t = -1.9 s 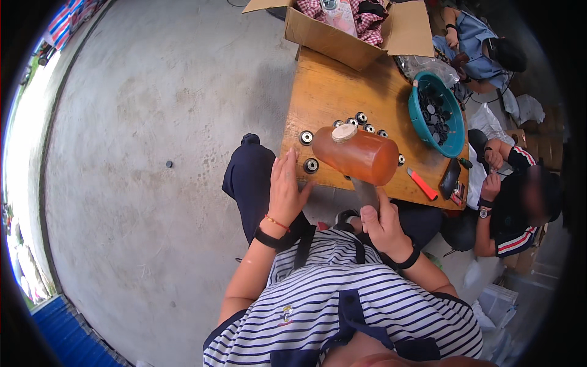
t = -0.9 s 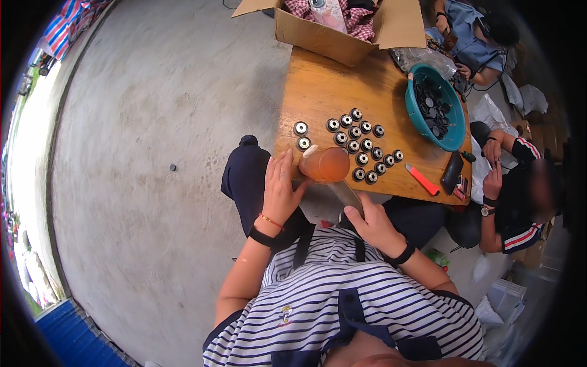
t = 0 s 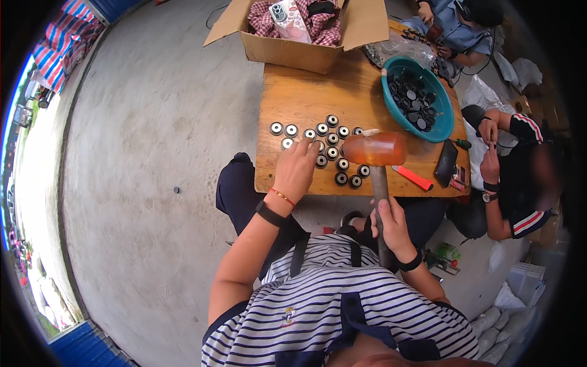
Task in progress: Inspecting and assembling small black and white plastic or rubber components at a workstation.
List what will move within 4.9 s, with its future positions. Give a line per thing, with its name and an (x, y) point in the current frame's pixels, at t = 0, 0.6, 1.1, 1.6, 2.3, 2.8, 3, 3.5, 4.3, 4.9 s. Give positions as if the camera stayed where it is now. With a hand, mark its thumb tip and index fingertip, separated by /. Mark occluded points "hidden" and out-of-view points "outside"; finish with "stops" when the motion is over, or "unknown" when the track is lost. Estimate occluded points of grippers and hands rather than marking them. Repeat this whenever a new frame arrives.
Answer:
orange rubber mallet: (375, 157) (301, 179) (315, 167) (369, 165) (315, 170) (380, 153) (385, 158) (305, 175) (374, 153) (392, 174)
small black and white wheel: (321, 161) (301, 169) (285, 177) (285, 152) (285, 152) (285, 152) (285, 152) (285, 152) (285, 152) (290, 114)
small black and white wheel: (319, 146) (319, 146) (319, 146) (319, 146) (319, 146) (296, 149) (315, 125) stops
small black and white wheel: (341, 178) (341, 178) (341, 178) (341, 178) (341, 178) (341, 178) (342, 179) (320, 174) (284, 166) (293, 143)
left hand: (311, 159)/(314, 145) (293, 195)/(269, 166) (293, 190)/(279, 166) (317, 178)/(317, 159) (292, 193)/(261, 167) (307, 164)/(302, 150) (345, 188)/(345, 179) (294, 191)/(267, 163) (291, 180)/(278, 144) (322, 137)/(315, 119)
right hand: (381, 199)/(371, 204) (326, 213)/(333, 206) (336, 206)/(340, 208) (378, 206)/(369, 211) (334, 210)/(335, 192) (383, 198)/(374, 203) (388, 202)/(377, 206) (330, 208)/(336, 202) (382, 196)/(371, 202) (394, 211)/(383, 217)

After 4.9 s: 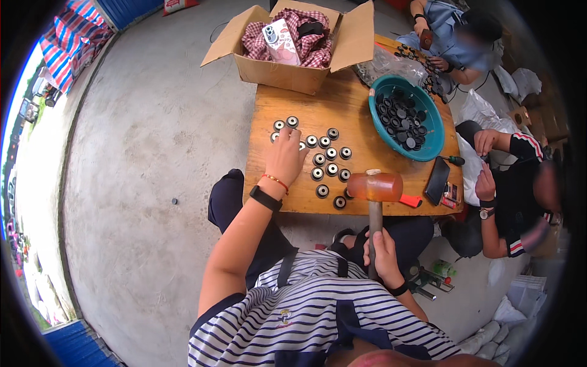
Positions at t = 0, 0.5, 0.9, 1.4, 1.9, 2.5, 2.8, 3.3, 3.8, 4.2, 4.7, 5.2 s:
orange rubber mallet: (375, 195) (317, 190) (303, 179) (286, 178) (368, 178) (304, 189) (300, 170) (295, 165) (363, 171) (355, 183) (353, 188) (299, 191)
small black and white wheel: (276, 162) (284, 139) stops
small black and white wheel: (323, 191) (272, 195) (265, 196) (265, 196) (265, 196) (265, 196) (271, 185) (281, 168) (290, 153) (292, 145) (289, 153) (292, 150)
left hand: (307, 159)/(300, 142) (283, 203)/(272, 181) (277, 209)/(247, 180) (269, 207)/(242, 181) (318, 197)/(318, 184) (278, 206)/(258, 178) (276, 207)/(243, 180) (271, 202)/(248, 178) (291, 162)/(283, 141) (300, 183)/(296, 168) (300, 183)/(301, 164) (284, 206)/(269, 180)
right hand: (377, 231)/(367, 237) (333, 228)/(333, 234) (313, 223)/(320, 221) (301, 221)/(309, 219) (368, 222)/(356, 224) (318, 226)/(321, 223) (307, 218)/(314, 216) (309, 209)/(313, 217) (365, 213)/(352, 219) (363, 223)/(353, 228) (358, 228)/(350, 231) (320, 226)/(324, 220)

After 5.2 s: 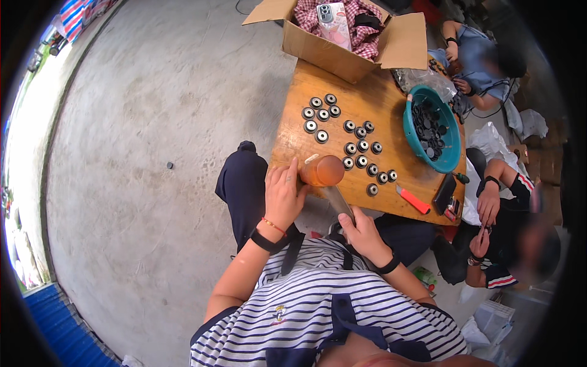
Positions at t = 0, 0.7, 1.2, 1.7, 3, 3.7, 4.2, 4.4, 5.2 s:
orange rubber mallet: (325, 176) (367, 181) (325, 168) (355, 167) (358, 174) (405, 192) (341, 175) (327, 179) (414, 185)
small black and white wheel: (348, 162) (348, 162) (348, 162) (300, 179) (324, 142) stops
left hand: (304, 189)/(296, 160) (325, 182)/(324, 165) (302, 194)/(284, 159) (300, 191)/(296, 168) (301, 196)/(278, 161) (361, 167)/(362, 160) (302, 185)/(298, 157) (306, 189)/(293, 152) (353, 172)/(354, 160)
right hand: (342, 216)/(343, 210) (371, 220)/(363, 225) (341, 214)/(344, 217) (358, 210)/(353, 218) (343, 218)/(347, 212) (396, 228)/(381, 230) (348, 218)/(345, 226) (342, 218)/(345, 219) (404, 223)/(389, 222)

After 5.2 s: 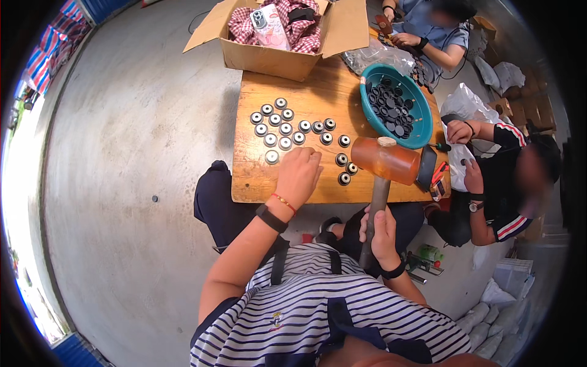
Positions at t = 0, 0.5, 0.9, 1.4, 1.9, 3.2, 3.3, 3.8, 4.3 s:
orange rubber mallet: (384, 169) (313, 173) (273, 175) (323, 171) (373, 167) (374, 173) (396, 172) (318, 172) (287, 166)
small black and white wheel: (344, 178) (258, 183) (256, 188) (256, 177) (270, 154) stops
small black and white wheel: (352, 168) (352, 168) (352, 168) (352, 168) (352, 168) (352, 168) (352, 168) (255, 183) (270, 174)
left hand: (320, 169)/(319, 157) (266, 192)/(257, 170) (265, 201)/(232, 171) (262, 185)/(254, 169) (306, 192)/(313, 176) (293, 164)/(286, 153) (339, 172)/(336, 158) (262, 191)/(253, 167) (260, 202)/(229, 171)
right hand: (381, 210)/(366, 212) (331, 211)/(327, 215) (294, 219)/(301, 210) (336, 214)/(332, 217) (375, 210)/(360, 215) (374, 213)/(363, 220) (393, 210)/(377, 216) (335, 209)/(330, 217) (302, 214)/(309, 210)

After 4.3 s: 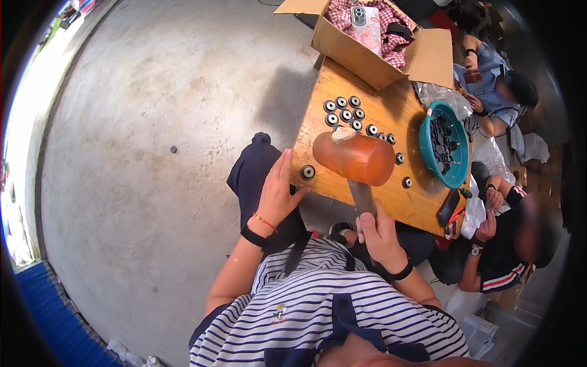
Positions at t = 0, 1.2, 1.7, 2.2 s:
orange rubber mallet: (355, 165) (410, 195) (337, 171) (357, 174)
small black and white wheel: (399, 158) (346, 183) (312, 172) (315, 172)
left hand: (306, 189)/(289, 149) (341, 211)/(346, 182) (314, 195)/(294, 162) (314, 184)/(310, 162)
right hand: (359, 214)/(358, 212) (403, 230)/(389, 232) (350, 214)/(359, 210) (366, 216)/(362, 220)

